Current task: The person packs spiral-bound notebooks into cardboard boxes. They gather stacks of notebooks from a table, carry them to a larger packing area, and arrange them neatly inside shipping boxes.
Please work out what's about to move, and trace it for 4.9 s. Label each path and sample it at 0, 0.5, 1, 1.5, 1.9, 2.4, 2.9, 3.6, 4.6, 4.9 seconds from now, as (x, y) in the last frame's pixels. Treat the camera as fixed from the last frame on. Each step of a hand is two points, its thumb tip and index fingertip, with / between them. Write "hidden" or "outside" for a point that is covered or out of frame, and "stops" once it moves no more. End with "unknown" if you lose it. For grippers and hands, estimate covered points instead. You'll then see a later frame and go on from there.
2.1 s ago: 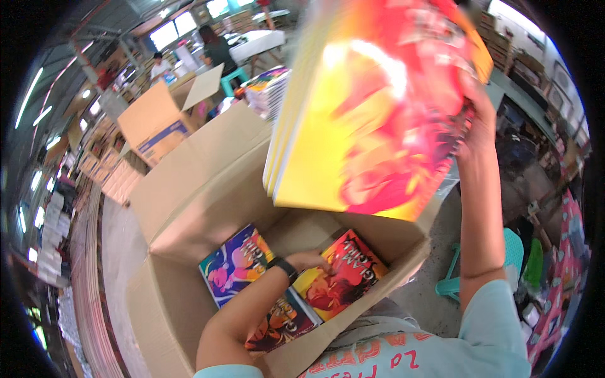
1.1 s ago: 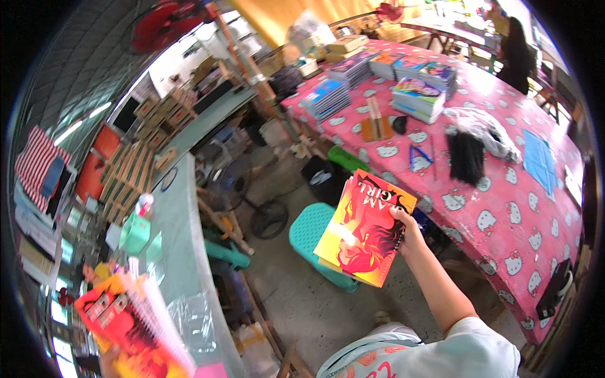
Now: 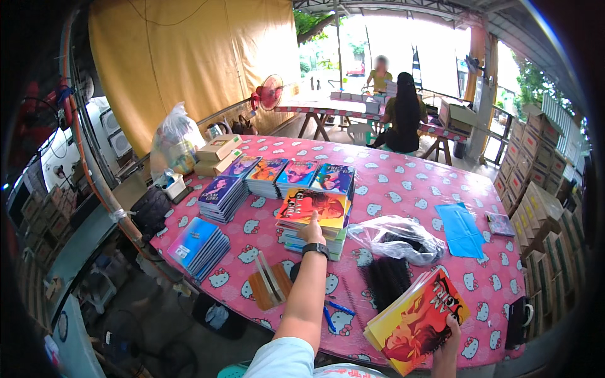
stack of red and yellow notebooks: (416, 321) (375, 322) (338, 321) (311, 191) (306, 196) (306, 196) hidden hidden hidden hidden
left hand: (315, 209)/(305, 228) (363, 287)/(359, 263) (310, 299)/(315, 295) (286, 165)/(293, 174) (276, 179)/(266, 182) (206, 369)/(205, 360) unknown
right hand: (450, 317)/(445, 305) (382, 305)/(370, 287) (407, 298)/(374, 301) (342, 183)/(340, 177) (355, 188)/(360, 189) (302, 352)/(290, 350) outside unknown

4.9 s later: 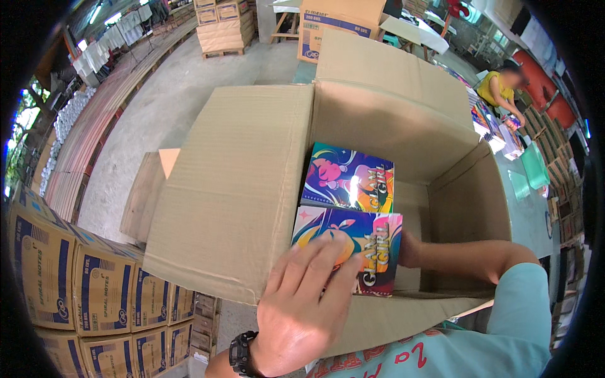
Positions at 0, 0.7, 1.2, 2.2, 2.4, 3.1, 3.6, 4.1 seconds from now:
stack of blue and orange notebooks: (348, 251) (377, 258) (380, 259) (428, 240) (446, 223) (500, 193) (508, 317) outside
stack of maroon and orange notebooks: hidden (350, 255) (354, 255) (360, 266) (356, 267) (412, 224) (501, 173) hidden
left hand: (341, 285)/(353, 260) (357, 244)/(369, 206) (361, 254)/(358, 220) (367, 264)/(375, 236) (365, 263)/(371, 236) (404, 223)/(395, 187) unknown
right hand: (388, 225)/(369, 235) (381, 240)/(366, 243) (381, 238)/(375, 242) (431, 227)/(428, 204) (447, 225)/(443, 198) (542, 187)/(526, 167) (507, 343)/(506, 321) outside

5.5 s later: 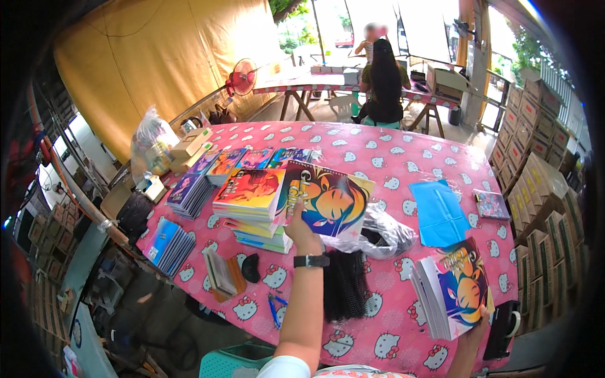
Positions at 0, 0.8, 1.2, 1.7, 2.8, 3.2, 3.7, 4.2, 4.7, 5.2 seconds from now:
stack of blue and orange notebooks: (454, 289) (460, 236) (340, 195) (340, 211) stops
stack of maroon and orange notebooks: (323, 200) (333, 220) (319, 241) (330, 237) hidden hidden hidden hidden hidden hidden
left hand: (302, 202)/(296, 201) (312, 214)/(315, 216) (298, 226)/(309, 228) (318, 265)/(313, 259) unknown
right hand: (485, 306)/(476, 296) (501, 252)/(490, 247) (388, 193)/(374, 191) (364, 189)/(372, 179) unknown

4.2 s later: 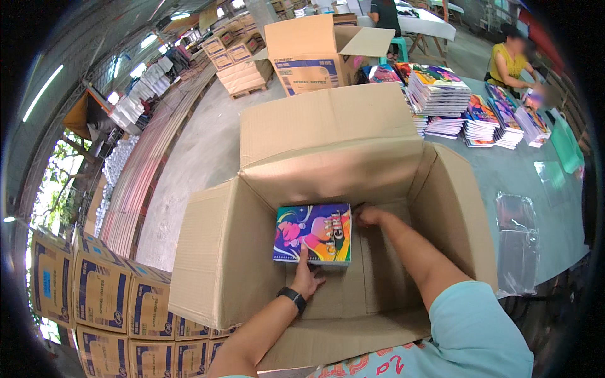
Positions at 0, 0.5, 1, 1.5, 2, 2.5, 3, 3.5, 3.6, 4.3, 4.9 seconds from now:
stack of purple and pink notebooks: (313, 233) (320, 249) (319, 261) (306, 241) (362, 228) hidden hidden hidden hidden hidden hidden
stack of purple and pink notebooks: (354, 241) (354, 245) (353, 249) (358, 221) (518, 374) hidden hidden hidden hidden hidden hidden
left hand: (302, 246)/(311, 251) (306, 254)/(318, 253) (302, 264)/(311, 261) (275, 250)/(297, 242) (259, 295)/(318, 290) unknown
right hand: (361, 225)/(353, 224) (335, 222)/(342, 223) (327, 229)/(330, 239) (322, 211)/(322, 200) unknown

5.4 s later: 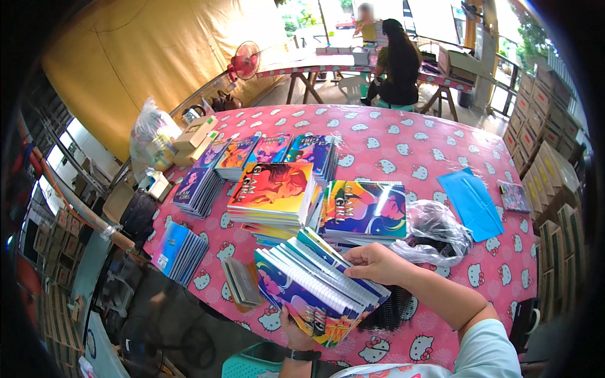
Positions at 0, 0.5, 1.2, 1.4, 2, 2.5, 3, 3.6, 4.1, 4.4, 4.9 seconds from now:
stack of purple and pink notebooks: (314, 293) (320, 258) (372, 196) (372, 231) hidden hidden hidden hidden hidden hidden hidden
thin stack of purple and pink notebooks: (342, 265) (439, 194) (449, 216) (376, 187) (361, 190) stops
left hand: (281, 307)/(297, 298) (303, 266)/(303, 254) (371, 174)/(376, 147) (277, 139)/(269, 120) unknown
right hand: (344, 273)/(338, 266) (468, 213)/(468, 201) (484, 203)/(480, 180) (386, 163)/(374, 146) (299, 328)/(286, 326) outside outside outside outside outside (356, 363)/(343, 358)

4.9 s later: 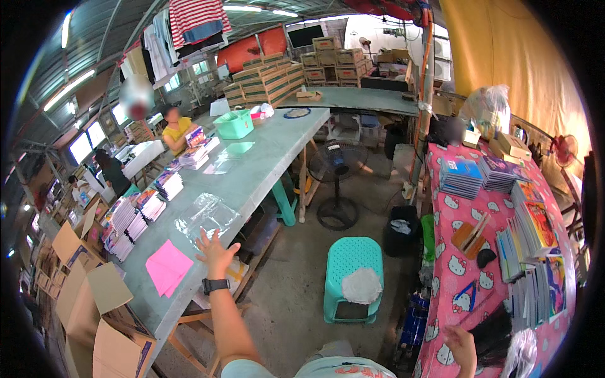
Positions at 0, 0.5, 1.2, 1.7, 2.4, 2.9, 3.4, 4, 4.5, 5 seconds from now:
large open cardboard box: (102, 326) (90, 296) (279, 62) hidden hidden hidden outside hidden hidden hidden
left hand: (235, 248)/(212, 232) (164, 285)/(142, 276) (381, 307)/(386, 279) unknown
right hand: (445, 339)/(447, 327) (372, 309)/(373, 298) (393, 354)/(398, 338) unknown

